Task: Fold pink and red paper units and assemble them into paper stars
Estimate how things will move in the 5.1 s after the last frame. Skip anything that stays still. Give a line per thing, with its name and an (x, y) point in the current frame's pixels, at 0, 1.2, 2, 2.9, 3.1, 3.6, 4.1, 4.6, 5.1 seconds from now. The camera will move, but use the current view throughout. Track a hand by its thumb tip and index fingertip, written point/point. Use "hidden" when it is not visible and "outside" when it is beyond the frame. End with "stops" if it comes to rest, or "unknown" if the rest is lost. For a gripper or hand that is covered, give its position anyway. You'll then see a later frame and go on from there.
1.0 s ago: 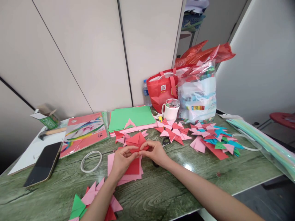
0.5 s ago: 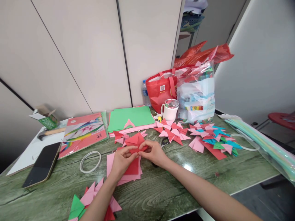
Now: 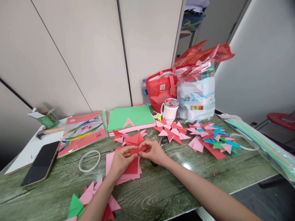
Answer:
left hand: (138, 155)/(138, 149) (136, 152)/(133, 144) (136, 153)/(134, 146) (131, 146)/(132, 143) (132, 147)/(133, 143) (133, 148)/(134, 143) (133, 147)/(133, 141) (133, 148)/(132, 140) (132, 147)/(131, 138)
right hand: (139, 154)/(139, 150) (141, 146)/(141, 144) (140, 147)/(138, 146) (139, 149)/(137, 146) (140, 148)/(137, 145) (139, 148)/(136, 146) (138, 148)/(135, 147) (139, 146)/(137, 145) (139, 147)/(136, 144)

